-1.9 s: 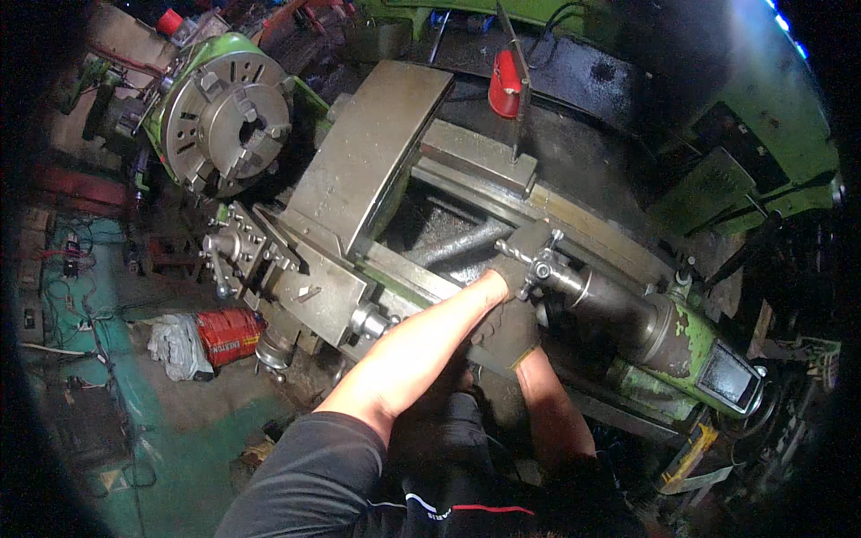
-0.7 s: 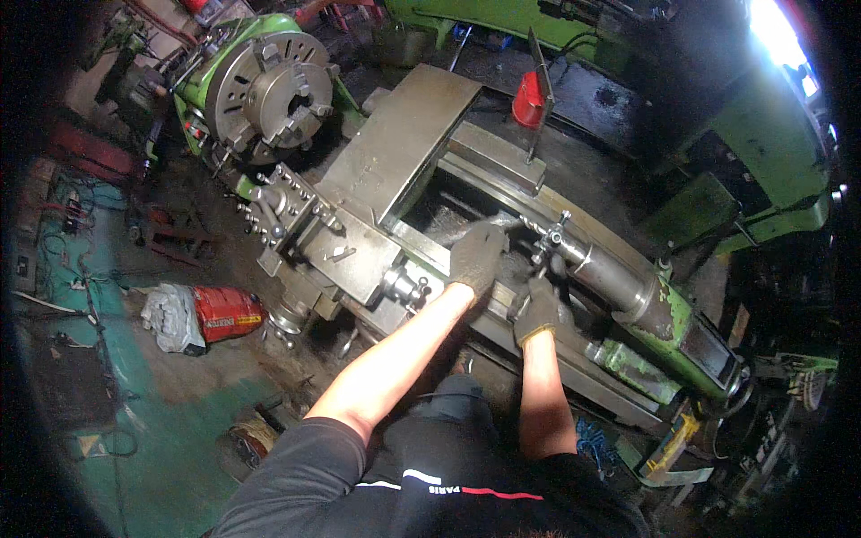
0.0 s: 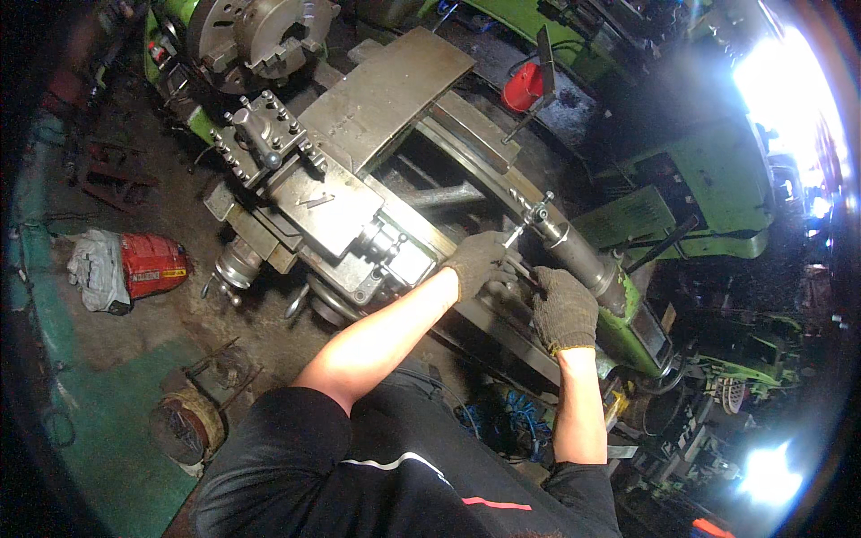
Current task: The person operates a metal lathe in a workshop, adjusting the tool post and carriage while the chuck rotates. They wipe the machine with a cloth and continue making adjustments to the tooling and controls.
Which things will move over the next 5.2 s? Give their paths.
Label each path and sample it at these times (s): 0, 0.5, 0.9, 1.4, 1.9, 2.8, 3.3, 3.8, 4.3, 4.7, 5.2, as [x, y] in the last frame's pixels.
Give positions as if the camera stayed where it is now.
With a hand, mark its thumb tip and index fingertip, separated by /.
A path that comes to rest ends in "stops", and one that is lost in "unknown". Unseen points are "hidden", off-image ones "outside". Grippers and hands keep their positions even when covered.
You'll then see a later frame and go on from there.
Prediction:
L-shaped steel hex key: [522, 270] [525, 271] [526, 257] [525, 253] [526, 255] [527, 261] [502, 260] [499, 261] [557, 187] [551, 195] hidden
left hand: [508, 251]/[517, 243] [511, 258]/[517, 246] [522, 252]/[527, 253] [529, 227]/[533, 231] [523, 232]/[526, 239] [526, 229]/[533, 238] [487, 229]/[503, 232] [491, 210]/[498, 222] [501, 223]/[500, 229] [479, 226]/[478, 226] [507, 191]/[500, 180]
right hand: [540, 292]/[540, 281] [539, 287]/[540, 278] [531, 273]/[535, 273] [525, 260]/[535, 275] [519, 263]/[531, 277] [519, 263]/[530, 274] [514, 264]/[518, 267] [511, 282]/[511, 272] [565, 179]/[565, 182] [555, 192]/[553, 194] [549, 187]/[539, 183]

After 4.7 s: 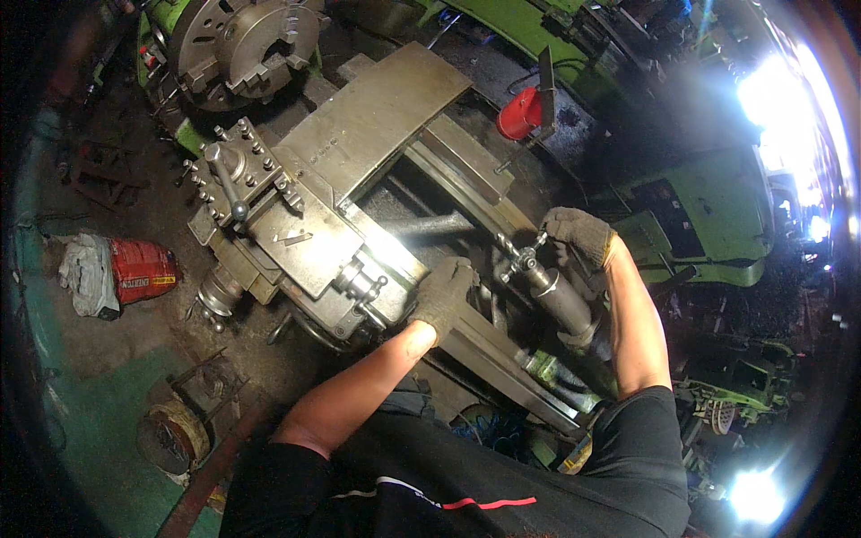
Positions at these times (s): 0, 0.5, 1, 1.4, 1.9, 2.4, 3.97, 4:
L-shaped steel hex key: [543, 235] hidden hidden hidden hidden hidden [517, 364] [515, 375]
left hand: [466, 268]/[465, 265] [496, 236]/[490, 221] [578, 259]/[570, 247] [573, 249]/[572, 242] [577, 251]/[575, 245] [575, 252]/[575, 244] [313, 237]/[312, 232] [316, 237]/[314, 234]
right hand: [549, 233]/[546, 233] [543, 227]/[533, 221] [582, 252]/[580, 251] [579, 255]/[576, 249] [585, 258]/[583, 252] [584, 257]/[582, 249] [513, 387]/[521, 375] [508, 398]/[518, 385]

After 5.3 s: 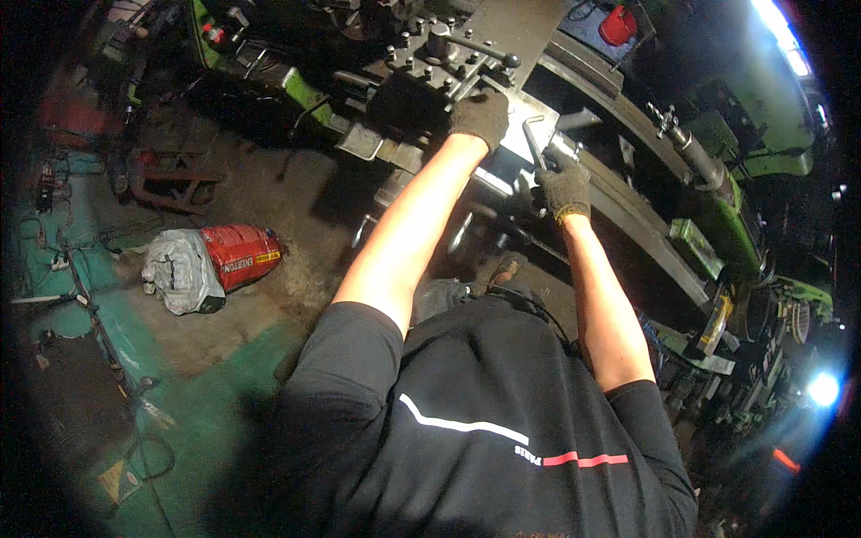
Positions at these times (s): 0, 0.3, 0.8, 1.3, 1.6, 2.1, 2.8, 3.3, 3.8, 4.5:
L-shaped steel hex key: [533, 141] [527, 138] [530, 137] [614, 178] [660, 218] [662, 237] [543, 127] [516, 113] hidden hidden
left hand: [501, 113]/[488, 107] [503, 109]/[486, 111] [498, 105]/[482, 105] [474, 189]/[477, 178] [489, 184]/[488, 178] [481, 176]/[476, 175] [486, 104]/[484, 95] [474, 125]/[466, 117] [464, 125]/[455, 123] [453, 45]/[434, 30]
right hand: [541, 169]/[546, 149] [536, 165]/[540, 157] [539, 161]/[543, 153] [615, 201]/[611, 194] [659, 235]/[654, 231] [659, 250]/[653, 249] [545, 140]/[545, 132] [502, 137]/[509, 132] [502, 130]/[513, 126] [747, 291]/[740, 294]

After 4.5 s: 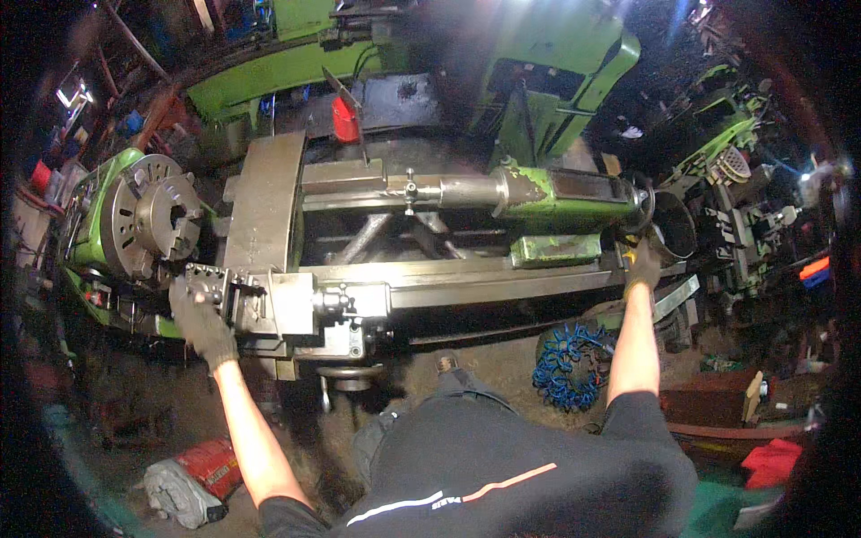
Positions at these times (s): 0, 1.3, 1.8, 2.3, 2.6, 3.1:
green lathe tailstock with drill bit: [541, 196] [557, 202] [537, 192] [499, 184] [461, 179] [393, 185]
left hand: [197, 294]/[187, 281] [202, 298]/[204, 301] [199, 293]/[205, 289] [203, 278]/[197, 279] [204, 272]/[201, 274] [208, 268]/[203, 268]
right hand: [638, 236]/[636, 241] [650, 188]/[643, 204] [654, 187]/[648, 204] [645, 180]/[643, 190] [621, 162]/[625, 170] [567, 156]/[583, 152]

